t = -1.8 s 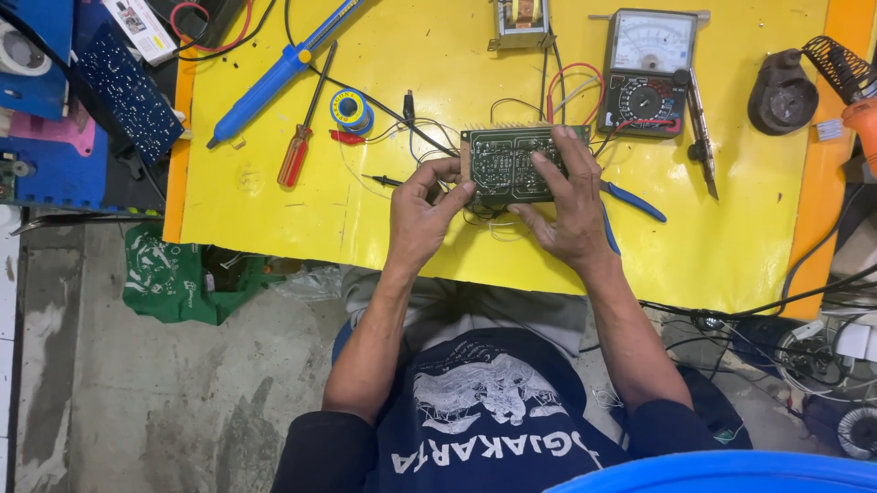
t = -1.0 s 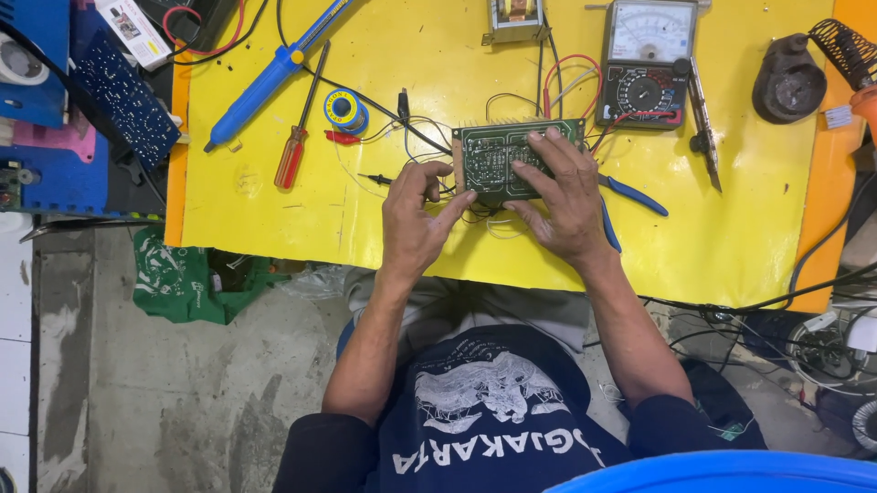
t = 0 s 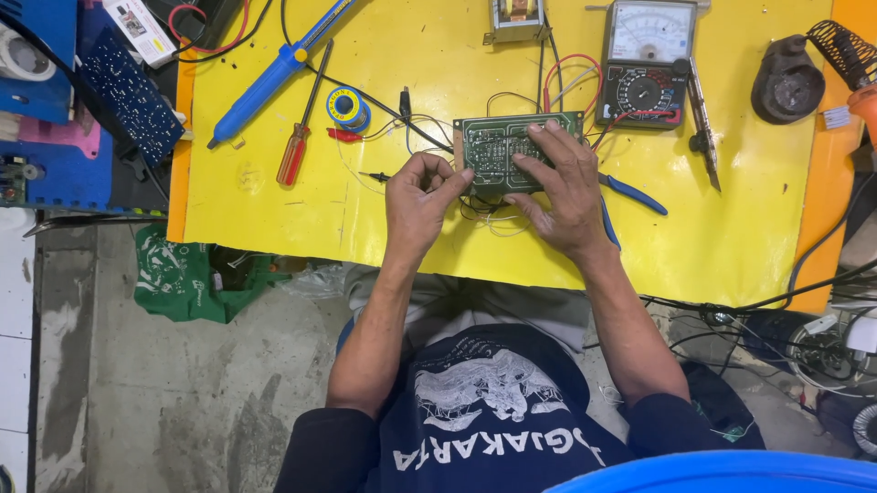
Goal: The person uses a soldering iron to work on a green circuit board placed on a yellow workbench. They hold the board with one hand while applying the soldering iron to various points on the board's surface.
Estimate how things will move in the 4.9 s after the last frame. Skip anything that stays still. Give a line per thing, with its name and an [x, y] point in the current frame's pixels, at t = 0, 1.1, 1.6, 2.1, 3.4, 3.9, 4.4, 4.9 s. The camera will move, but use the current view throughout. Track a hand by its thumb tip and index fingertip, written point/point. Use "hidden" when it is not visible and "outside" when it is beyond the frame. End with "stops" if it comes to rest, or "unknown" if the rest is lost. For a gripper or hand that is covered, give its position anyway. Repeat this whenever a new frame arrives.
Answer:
green circuit board with attached wires: [518, 153] [520, 145] [517, 139] [509, 110] [514, 152] [516, 159] stops
left hand: [471, 176]/[452, 179] [472, 161]/[456, 160] [469, 153]/[458, 155] [459, 108]/[446, 124] [462, 176]/[448, 173] [460, 179]/[448, 178] stops
right hand: [500, 193]/[514, 157] [502, 186]/[517, 146] [502, 180]/[516, 139] [508, 140]/[511, 104] [501, 192]/[502, 170] [501, 197]/[520, 161] [502, 199]/[511, 176] [578, 136]/[585, 96]

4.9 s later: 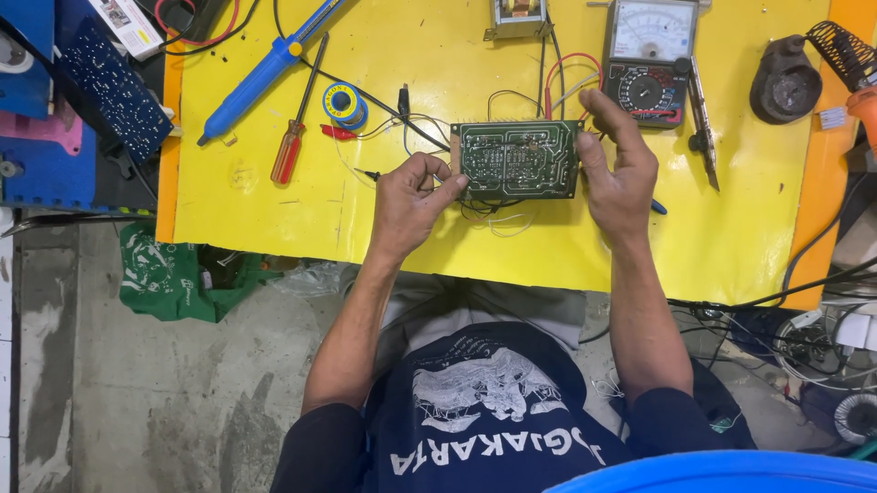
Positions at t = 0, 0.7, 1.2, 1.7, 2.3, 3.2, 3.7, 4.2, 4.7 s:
green circuit board with attached wires: [515, 160] [515, 163] [517, 164] [519, 156] [506, 124] [505, 130] [505, 135] [505, 135] [505, 128]
left hand: [461, 182]/[447, 182] [460, 183]/[446, 184] [461, 183]/[449, 181] [461, 175]/[459, 179] [455, 146]/[452, 152] [456, 149]/[453, 153] [456, 151]/[453, 152] [455, 151]/[452, 152] [455, 143]/[452, 145]
right hand: [585, 136]/[592, 95] [548, 152]/[564, 108] [552, 152]/[567, 111] [558, 144]/[586, 89] [543, 109]/[565, 56] [543, 120]/[558, 77] [543, 123]/[558, 82] [543, 124]/[558, 84] [546, 118]/[567, 66]

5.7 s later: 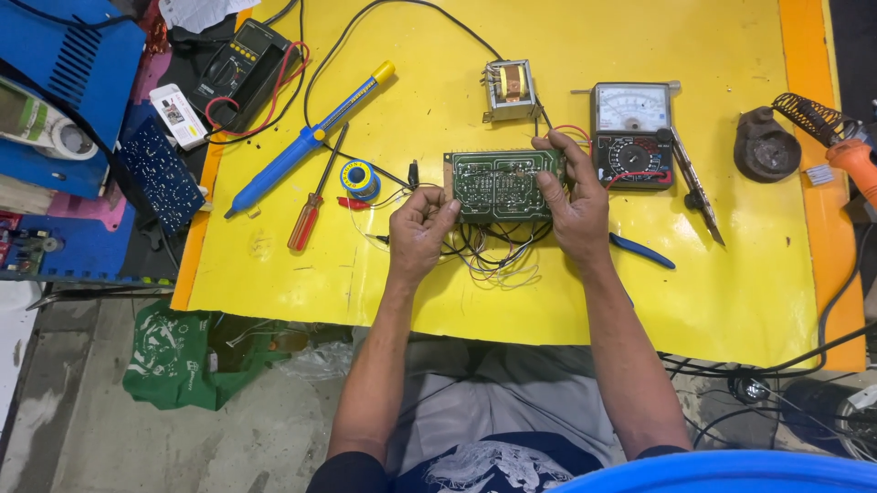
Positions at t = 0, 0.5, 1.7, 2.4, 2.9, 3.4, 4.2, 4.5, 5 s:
right hand: [542, 174]/[552, 133] [539, 174]/[550, 135] [540, 176]/[549, 140] [540, 175]/[549, 139] [541, 175]/[551, 139] [540, 177]/[549, 139] [545, 181]/[527, 162] [540, 178]/[518, 168] [547, 178]/[546, 144]

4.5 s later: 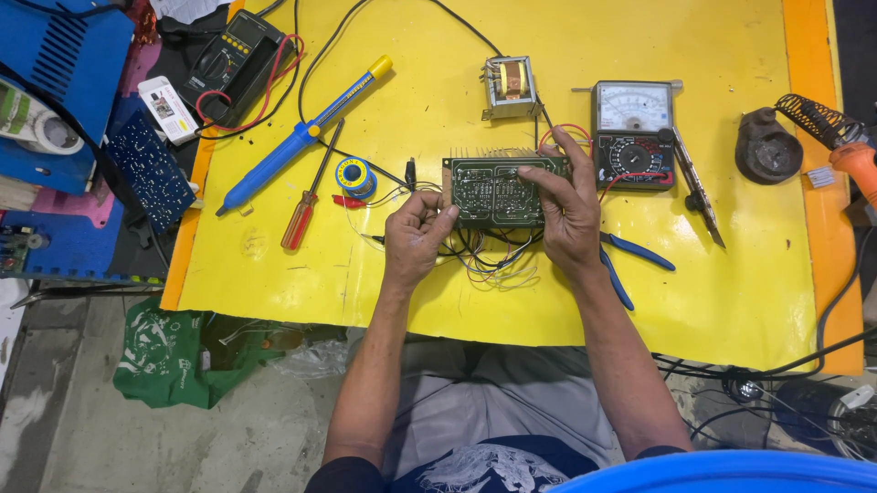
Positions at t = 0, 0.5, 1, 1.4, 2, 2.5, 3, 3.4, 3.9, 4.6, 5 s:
green circuit board with attached wires: [504, 193] [503, 194] [503, 193] [502, 193] [502, 192] [499, 186] [512, 185] [501, 204] [488, 219] [495, 198] [505, 213]
left hand: [456, 210]/[452, 213] [456, 210]/[452, 213] [457, 210]/[452, 212] [456, 210]/[452, 212] [457, 210]/[452, 212] [455, 205]/[454, 207] [467, 195]/[467, 199] [462, 183]/[454, 185] [474, 171]/[471, 170] [501, 231]/[448, 178] [499, 204]/[488, 162]
right hand: [541, 181]/[519, 170] [548, 181]/[547, 146] [545, 181]/[552, 142] [544, 180]/[551, 144] [546, 182]/[551, 143] [485, 216]/[491, 186] [495, 195]/[502, 141] [479, 211]/[481, 120] [472, 203]/[494, 150] [472, 185]/[514, 140] [504, 192]/[529, 186]

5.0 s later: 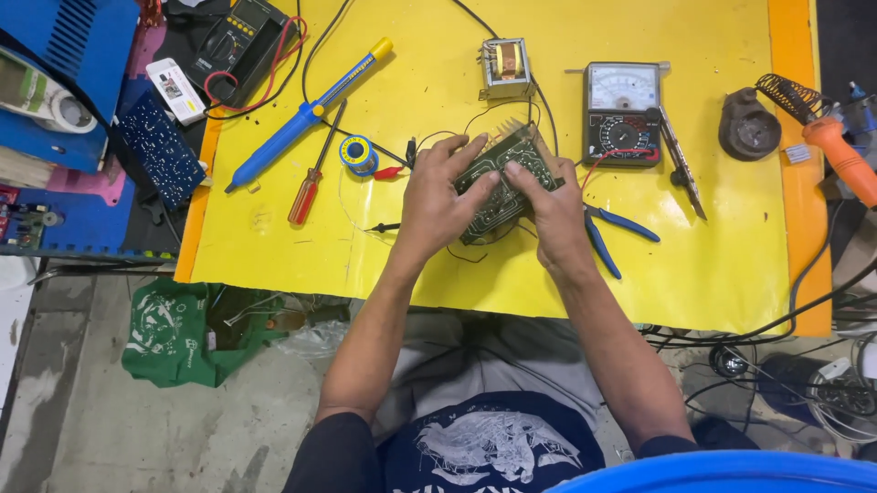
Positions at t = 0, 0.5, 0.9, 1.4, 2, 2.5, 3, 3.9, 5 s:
green circuit board with attached wires: [502, 183] [501, 181] [508, 189] [512, 195] [513, 196] [513, 198] [508, 200] stops
left hand: [496, 176]/[485, 136] [499, 172]/[496, 141] [508, 181]/[513, 146] [514, 186]/[523, 152] [519, 192]/[528, 152] [514, 204]/[528, 156] [510, 206]/[524, 156] stops
right hand: [500, 160]/[523, 158] [596, 144]/[562, 160] [543, 166]/[539, 163] [549, 174]/[550, 175] [550, 185]/[552, 183] [549, 189]/[552, 186] stops

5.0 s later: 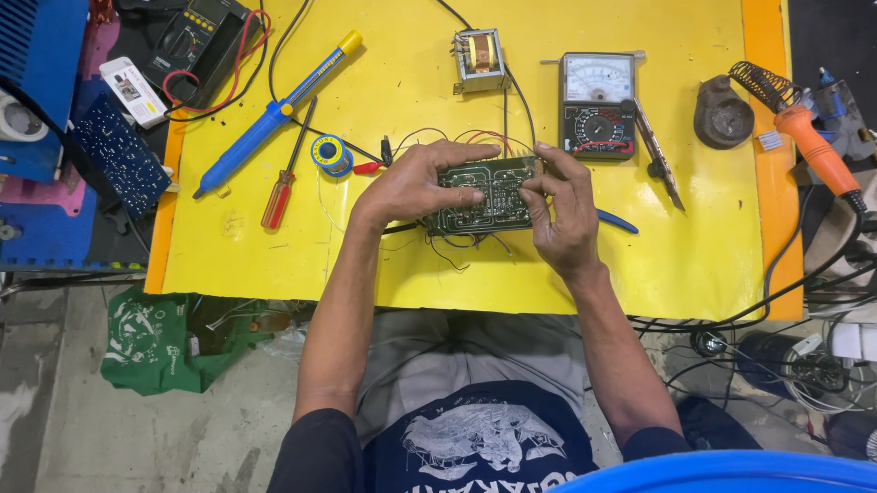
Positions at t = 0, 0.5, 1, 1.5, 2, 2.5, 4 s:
left hand: [483, 200]/[495, 150] [486, 190]/[496, 146] [495, 174]/[494, 154] [496, 172]/[496, 151] [490, 176]/[495, 154] [480, 170]/[494, 158] [478, 173]/[487, 153]
right hand: [523, 189]/[527, 185] [528, 170]/[532, 170] [529, 171]/[531, 172] [532, 178]/[533, 179] [524, 190]/[526, 186] [520, 194]/[523, 189] [520, 184]/[522, 182]

